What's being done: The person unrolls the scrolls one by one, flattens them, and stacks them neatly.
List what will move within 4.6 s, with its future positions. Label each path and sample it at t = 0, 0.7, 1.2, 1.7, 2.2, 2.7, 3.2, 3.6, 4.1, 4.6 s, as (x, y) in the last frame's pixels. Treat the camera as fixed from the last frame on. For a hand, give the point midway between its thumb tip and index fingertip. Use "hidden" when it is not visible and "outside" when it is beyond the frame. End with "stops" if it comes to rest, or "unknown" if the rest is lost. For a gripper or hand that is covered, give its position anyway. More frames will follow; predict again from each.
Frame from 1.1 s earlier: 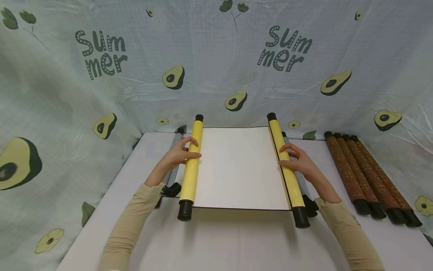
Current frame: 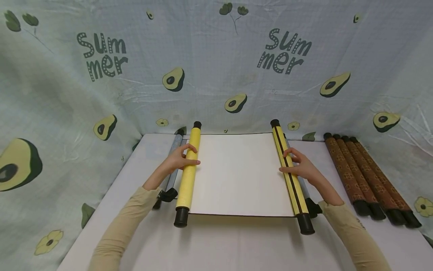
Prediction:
left hand: (195, 157) (192, 158) (189, 161) (187, 162) (185, 162) (183, 166) (182, 165) (180, 166) (177, 164) (176, 165)
right hand: (278, 163) (282, 161) (284, 162) (284, 164) (286, 165) (284, 169) (287, 168) stops

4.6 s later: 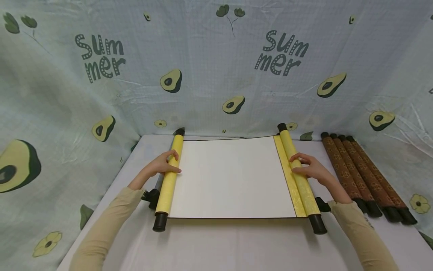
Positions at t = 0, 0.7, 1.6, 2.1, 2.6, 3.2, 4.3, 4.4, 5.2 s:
right hand: (288, 165) (293, 166) (298, 165) (299, 165) (301, 165) (302, 166) (306, 169) stops

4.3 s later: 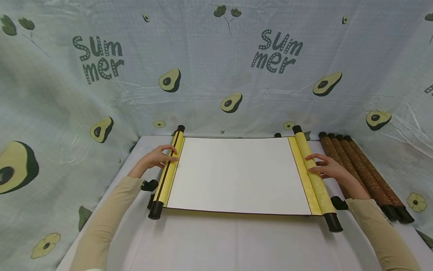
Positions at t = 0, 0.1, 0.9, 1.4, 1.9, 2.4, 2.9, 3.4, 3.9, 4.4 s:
yellow scroll: (241, 174) (241, 174) (242, 174) (241, 173) (242, 171) (243, 167) stops
left hand: (175, 157) (175, 158) (173, 158) (174, 159) (174, 155) (174, 148) (172, 148) (172, 151) (176, 153) (178, 158)
right hand: (304, 164) (304, 164) (305, 164) (305, 165) (306, 161) (306, 158) (306, 153) (302, 153) (300, 156) (297, 159)

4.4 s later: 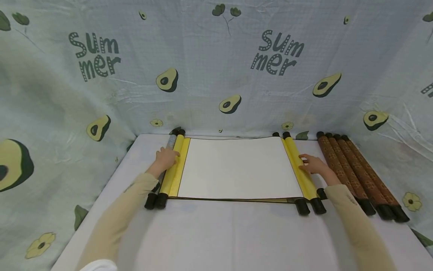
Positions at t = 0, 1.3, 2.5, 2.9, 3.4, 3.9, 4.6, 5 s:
left hand: (175, 159) (166, 198) (169, 197) (181, 194) (199, 198) (205, 205) stops
right hand: (296, 162) (309, 210) (323, 202) (333, 199) (338, 192) (337, 188) stops

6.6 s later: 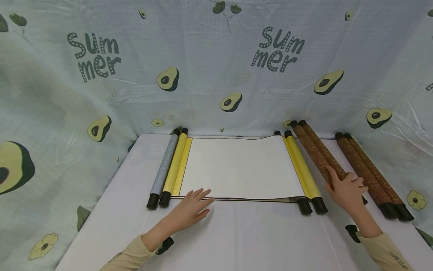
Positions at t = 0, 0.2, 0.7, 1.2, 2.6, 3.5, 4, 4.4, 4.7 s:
brown patterned scroll: (324, 160) (316, 160) (287, 163) (263, 171) (240, 179) stops
right hand: (324, 173) (316, 173) (292, 178) (265, 183) (244, 198) (248, 180) (249, 169) (246, 164) (245, 168)

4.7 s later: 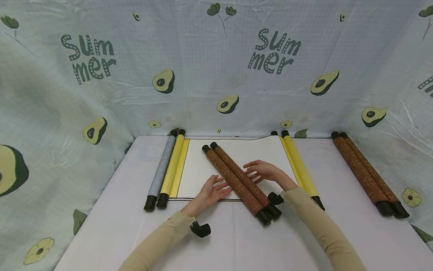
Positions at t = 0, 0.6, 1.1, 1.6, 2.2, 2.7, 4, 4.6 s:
left hand: (219, 178) (221, 176) (220, 172) (221, 166) (222, 165) (225, 169) (218, 166) (216, 163)

